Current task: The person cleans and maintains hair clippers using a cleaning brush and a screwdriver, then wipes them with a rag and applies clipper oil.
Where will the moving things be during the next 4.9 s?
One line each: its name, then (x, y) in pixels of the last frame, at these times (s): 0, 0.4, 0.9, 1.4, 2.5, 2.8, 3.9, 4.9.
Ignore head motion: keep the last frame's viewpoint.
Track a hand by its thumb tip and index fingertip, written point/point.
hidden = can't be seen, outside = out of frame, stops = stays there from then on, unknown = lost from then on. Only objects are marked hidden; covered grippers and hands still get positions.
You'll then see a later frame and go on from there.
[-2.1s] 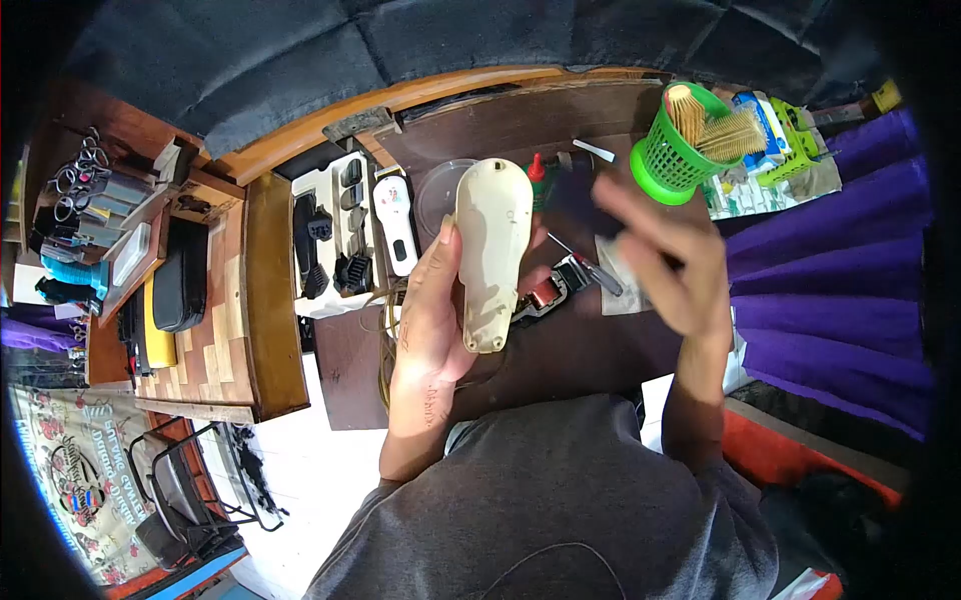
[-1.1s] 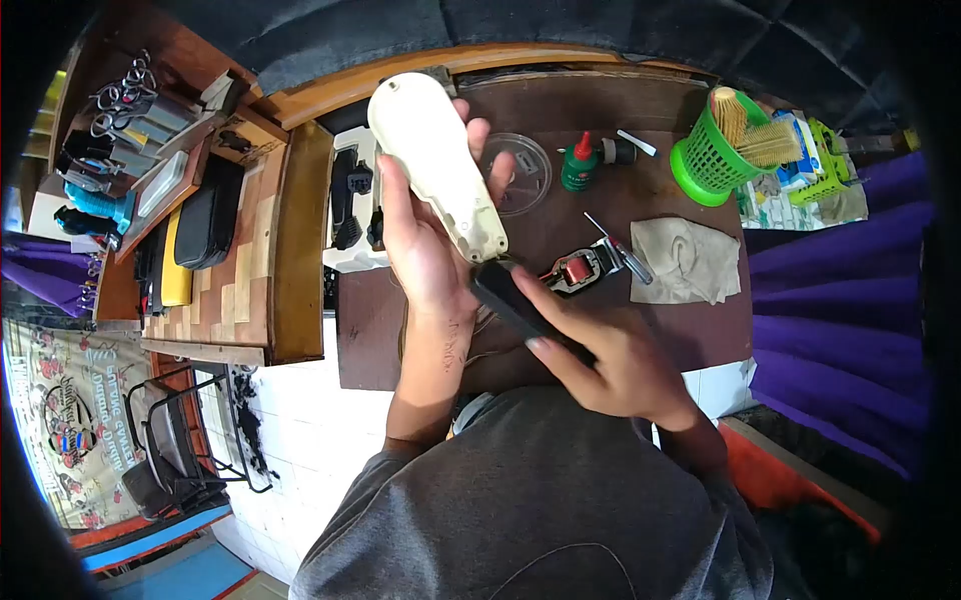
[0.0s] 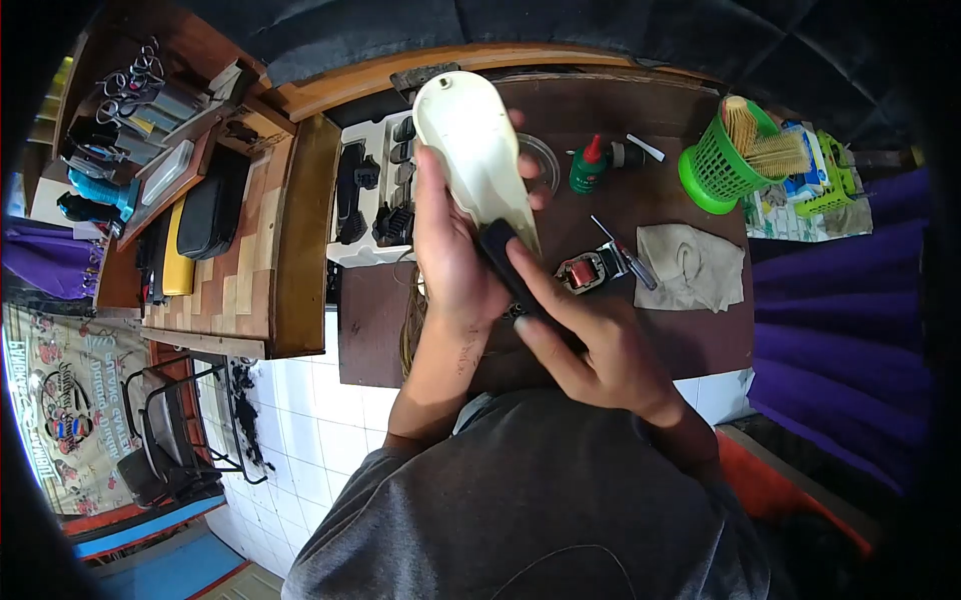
cream clipper housing cover: (478, 165) (517, 188) (527, 410) (529, 426) (560, 401) (556, 388) (549, 248) (515, 196)
black cleaning brush: (522, 277) (577, 337) (619, 481) (642, 523) (662, 515) (663, 506) (568, 360) (541, 252)
left hand: (407, 154)/(472, 98) (469, 164)/(513, 128) (529, 441)/(521, 356) (539, 449)/(521, 375) (564, 418)/(555, 346) (563, 401)/(555, 332) (487, 230)/(564, 199) (452, 199)/(507, 156)
right hand: (530, 324)/(512, 247) (579, 375)/(573, 308) (599, 508)/(599, 498) (624, 559)/(609, 532) (634, 530)/(634, 512) (634, 521)/(633, 505) (587, 380)/(573, 338) (563, 286)/(542, 232)

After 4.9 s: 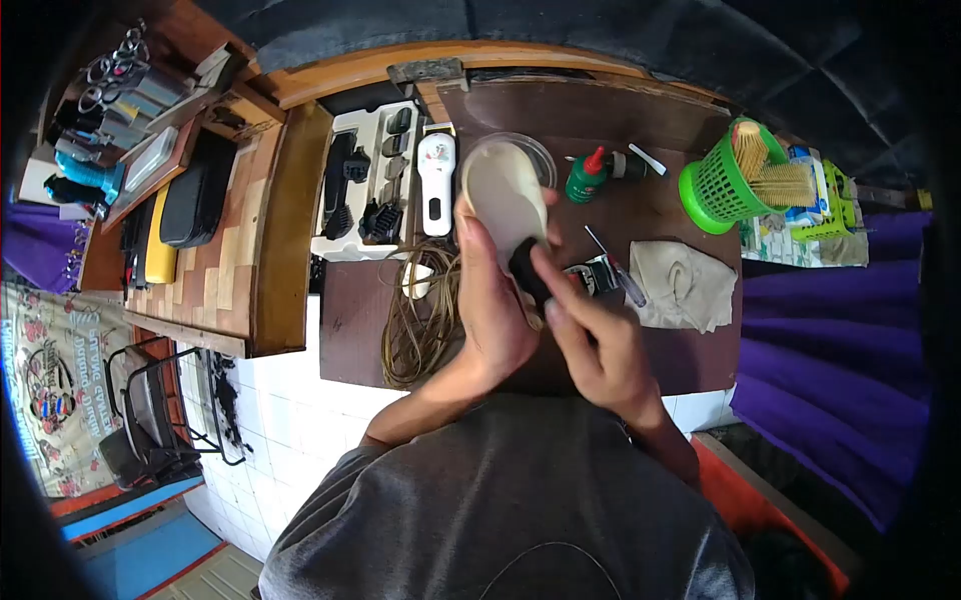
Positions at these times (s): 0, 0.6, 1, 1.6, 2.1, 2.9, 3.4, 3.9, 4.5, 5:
cream clipper housing cover: (510, 214) (511, 201) (547, 249) (522, 285) (550, 287) (485, 199) (447, 190) (467, 199) (445, 248) (394, 246)
black cleaning brush: (533, 274) (538, 263) (553, 237) (520, 295) (576, 244) (513, 272) (550, 300) (527, 277) (500, 301) (470, 311)
left hand: (444, 216)/(506, 168) (454, 190)/(523, 167) (501, 209)/(542, 184) (487, 232)/(544, 233) (517, 239)/(562, 230) (419, 169)/(456, 126) (370, 146)/(427, 107) (409, 170)/(463, 150) (385, 186)/(425, 182) (329, 202)/(368, 185)
right hand: (553, 311)/(536, 254) (553, 300)/(545, 245) (576, 287)/(566, 230) (554, 324)/(523, 285) (577, 286)/(569, 230) (535, 320)/(524, 265) (571, 329)/(553, 271) (545, 315)/(527, 255) (522, 326)/(503, 269) (491, 338)/(467, 281)

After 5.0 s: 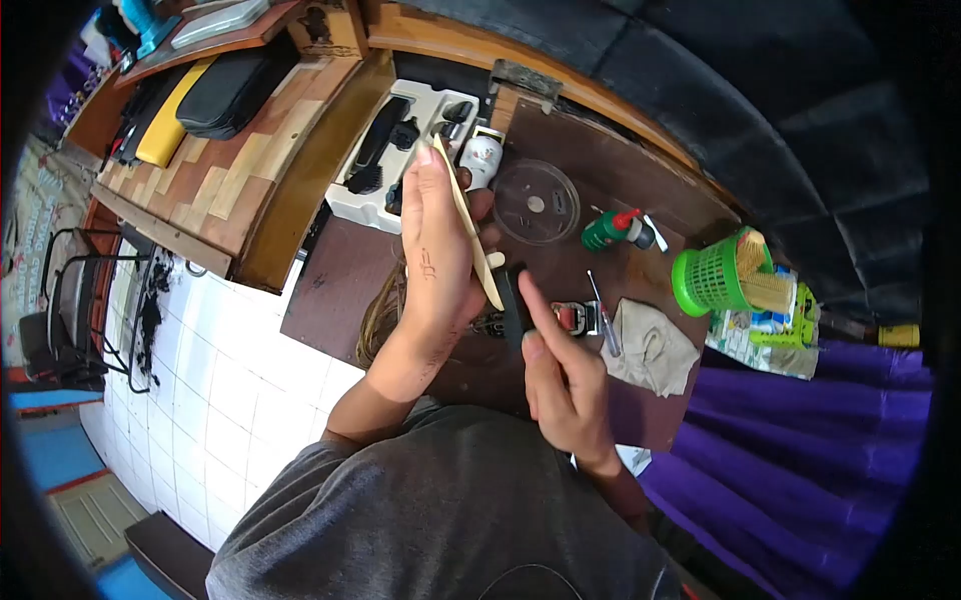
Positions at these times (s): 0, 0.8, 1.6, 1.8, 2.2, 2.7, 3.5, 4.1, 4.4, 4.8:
cream clipper housing cover: (467, 220) (487, 234) (490, 225) (467, 210) (485, 198) (524, 207) (543, 229) (546, 229) (567, 273) (551, 278)
black cleaning brush: (518, 307) (515, 272) (522, 276) (509, 305) (518, 310) (539, 273) (561, 265) (547, 283) (623, 240) (593, 253)
left hand: (427, 149)/(463, 153) (439, 161)/(483, 148) (439, 171)/(494, 155) (398, 151)/(464, 133) (404, 139)/(490, 114) (428, 152)/(534, 126) (479, 166)/(563, 149) (490, 146)/(580, 154) (547, 180)/(607, 213) (556, 192)/(612, 232)
right hand: (531, 339)/(523, 279) (531, 306)/(526, 244) (536, 311)/(533, 250) (517, 339)/(512, 279) (524, 349)/(520, 284) (547, 317)/(538, 262) (561, 315)/(565, 255) (561, 337)/(553, 283) (605, 283)/(613, 231) (589, 292)/(587, 242)

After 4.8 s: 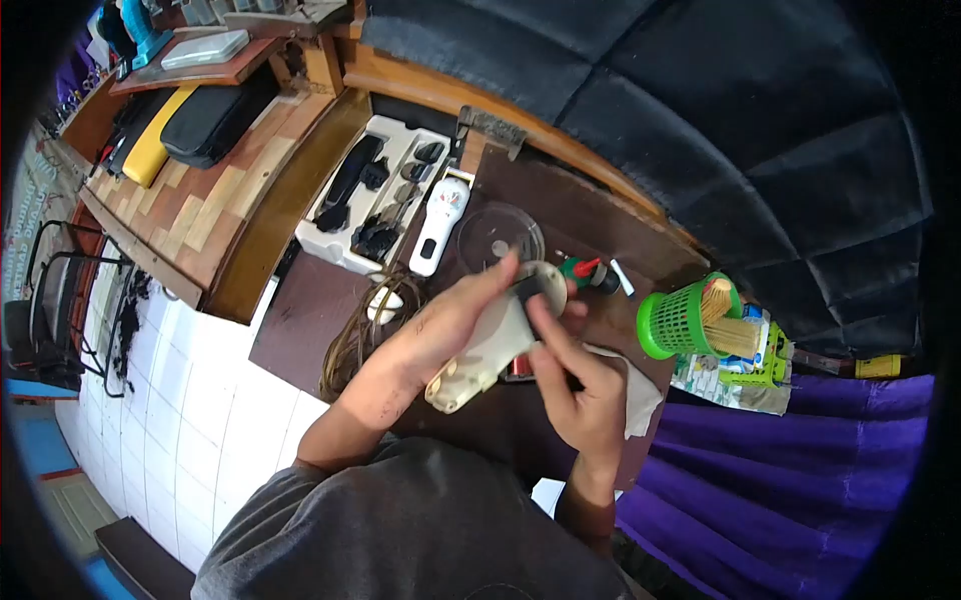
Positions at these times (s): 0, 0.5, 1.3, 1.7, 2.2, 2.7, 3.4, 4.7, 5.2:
cream clipper housing cover: (497, 333) (497, 327) (321, 212) (206, 167) (314, 185) (366, 171) (440, 168) (549, 204) (606, 255)
black cleaning brush: (538, 312) (502, 323) (342, 265) (403, 334) (504, 315) (487, 282) (515, 301) (548, 279) (657, 219)
left hand: (505, 248)/(563, 287) (502, 244)/(563, 278) (250, 182)/(354, 140) (131, 168)/(195, 67) (197, 222)/(237, 91) (254, 191)/(365, 66) (276, 163)/(370, 32) (501, 114)/(569, 101) (625, 191)/(622, 151)
right hand: (533, 349)/(530, 301) (524, 361)/(510, 314) (347, 315)/(335, 247) (401, 387)/(408, 304) (526, 362)/(531, 296) (520, 329)/(513, 268) (533, 342)/(527, 270) (567, 335)/(559, 285) (627, 264)/(650, 214)

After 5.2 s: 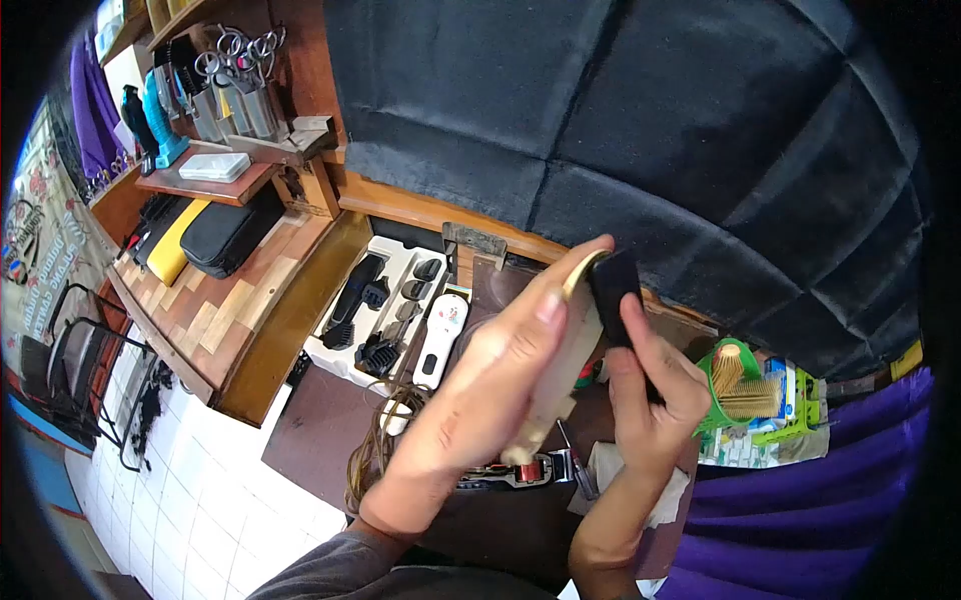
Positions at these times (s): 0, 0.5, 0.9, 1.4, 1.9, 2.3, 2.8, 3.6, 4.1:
cream clipper housing cover: (562, 352) (566, 346) (533, 322) (547, 342) (555, 343) (544, 345) (546, 344) (565, 360) (547, 347)
black cleaning brush: (620, 304) (578, 331) (552, 380) (656, 335) (567, 404) (614, 366) (606, 361) (645, 325) (543, 399)
left hand: (555, 287)/(575, 243) (528, 271)/(588, 234) (484, 245)/(542, 212) (501, 258)/(580, 235) (526, 262)/(582, 245) (515, 259)/(576, 240) (513, 260)/(576, 239) (554, 291)/(606, 290) (532, 268)/(604, 262)
right hand: (600, 356)/(607, 302) (581, 384)/(580, 332) (585, 423)/(566, 381) (641, 378)/(654, 328) (595, 451)/(581, 405) (626, 405)/(622, 359) (609, 404)/(611, 357) (623, 368)/(637, 318) (566, 442)/(545, 403)

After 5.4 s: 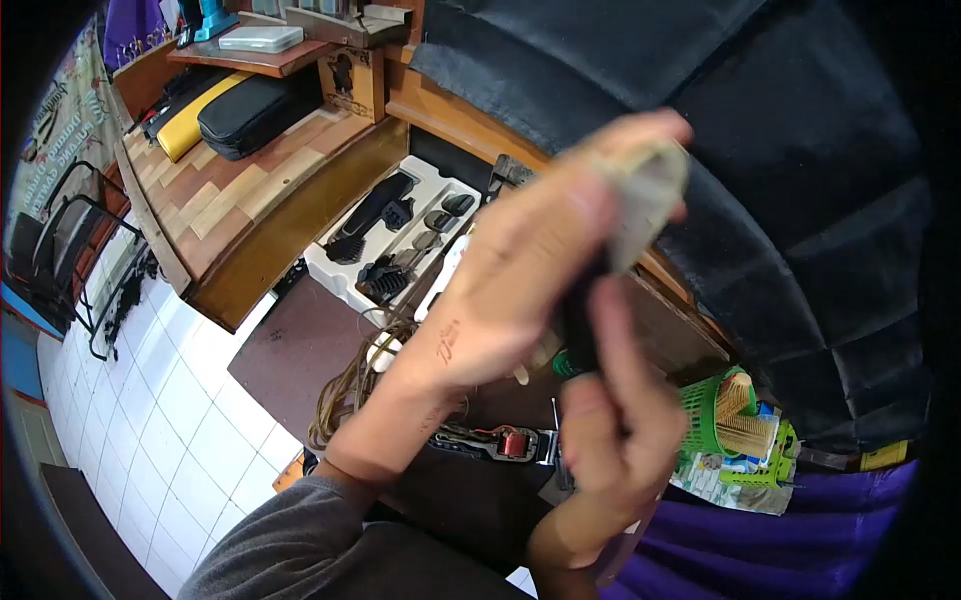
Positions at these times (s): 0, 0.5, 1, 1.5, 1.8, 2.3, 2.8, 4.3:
cream clipper housing cover: (619, 232) (511, 206) (542, 222) (507, 206) (494, 202) (586, 242) (603, 302) (629, 301)
black cleaning brush: (583, 322) (533, 361) (517, 396) (513, 401) (550, 417) (567, 429) (615, 405) (546, 436)
left hand: (571, 145)/(636, 125) (435, 98)/(509, 49) (464, 96)/(556, 65) (424, 100)/(519, 81) (406, 97)/(498, 57) (585, 158)/(588, 122) (658, 242)/(654, 189) (634, 197)/(661, 175)
right hand: (577, 383)/(615, 274) (541, 438)/(520, 346) (537, 448)/(517, 344) (533, 453)/(515, 341) (563, 477)/(547, 373) (577, 490)/(560, 404) (621, 446)/(620, 374) (578, 480)/(570, 422)

